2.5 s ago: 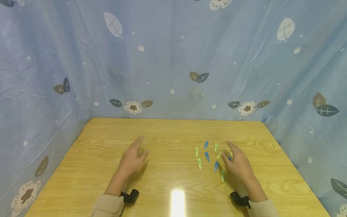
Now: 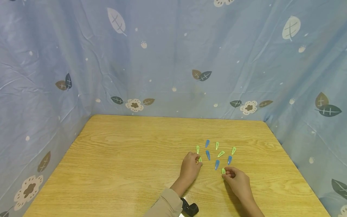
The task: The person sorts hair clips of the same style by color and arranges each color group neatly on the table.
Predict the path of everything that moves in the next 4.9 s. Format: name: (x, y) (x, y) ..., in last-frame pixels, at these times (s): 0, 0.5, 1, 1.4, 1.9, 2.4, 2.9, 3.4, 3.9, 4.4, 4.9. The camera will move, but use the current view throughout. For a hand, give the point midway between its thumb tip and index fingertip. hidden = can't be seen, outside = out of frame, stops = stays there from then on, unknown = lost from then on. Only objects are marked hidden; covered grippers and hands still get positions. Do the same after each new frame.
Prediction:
light green snap hair clip: (200, 160) (199, 159) (199, 159) (188, 153) (159, 143) stops
light green snap hair clip: (223, 172) (224, 173) (224, 172) (223, 172) (223, 172) (223, 173) (224, 172) (223, 173) (223, 174) (215, 170) (195, 157)
left hand: (203, 162) (200, 162) (199, 161) (188, 154) (159, 143) stops
right hand: (226, 174) (226, 175) (226, 175) (227, 175) (226, 175) (226, 175) (226, 175) (226, 175) (226, 175) (216, 169) (196, 157)

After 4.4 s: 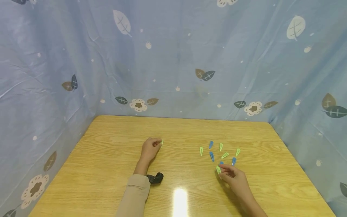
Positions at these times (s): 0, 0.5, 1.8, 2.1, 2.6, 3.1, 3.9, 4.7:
light green snap hair clip: (219, 171) (199, 157) (167, 144) stops
right hand: (220, 170) (200, 158) (168, 143) (167, 143) (167, 143) (167, 143) (169, 145) (214, 145)

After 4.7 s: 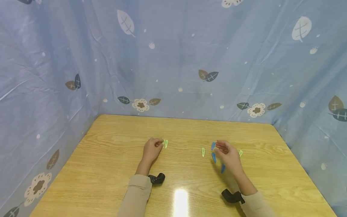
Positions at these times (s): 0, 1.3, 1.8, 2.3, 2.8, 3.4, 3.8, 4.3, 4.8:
light green snap hair clip: (241, 154) (241, 154) (240, 153) (241, 153) (243, 152) (242, 149) (231, 145) (214, 141) (195, 141)
right hand: (217, 146) (247, 153) (244, 153) (245, 154) (248, 154) (246, 150) (233, 146) (216, 142) (197, 142)

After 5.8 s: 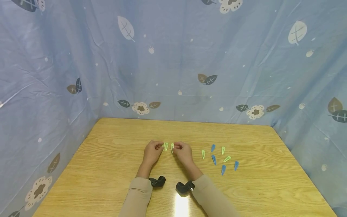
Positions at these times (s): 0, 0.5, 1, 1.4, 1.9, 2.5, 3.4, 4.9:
right hand: (174, 147) (172, 147) (172, 147) (173, 146) (172, 146) (194, 151) (233, 159) (229, 155)

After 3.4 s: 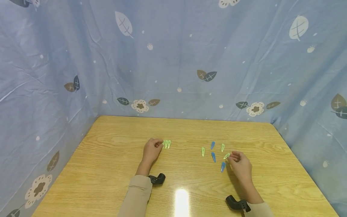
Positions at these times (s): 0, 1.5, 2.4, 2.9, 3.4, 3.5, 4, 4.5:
light green snap hair clip: (227, 156) (226, 153) (211, 148) (193, 148) (179, 147) (178, 147) (173, 144) (172, 143)
right hand: (232, 156) (229, 152) (213, 147) (194, 147) (181, 146) (179, 145) (174, 143) (173, 144)

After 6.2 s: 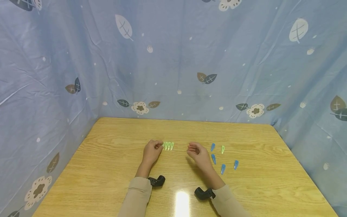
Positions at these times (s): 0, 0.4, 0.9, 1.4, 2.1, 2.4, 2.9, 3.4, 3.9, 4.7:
light green snap hair clip: (223, 149) (223, 149) (223, 149) (223, 149) (222, 149) (221, 148) (216, 146) (203, 147) (189, 146) (177, 146)
right hand: (189, 148) (207, 149) (224, 149) (226, 150) (225, 149) (224, 150) (219, 145) (205, 147) (191, 147) (179, 146)

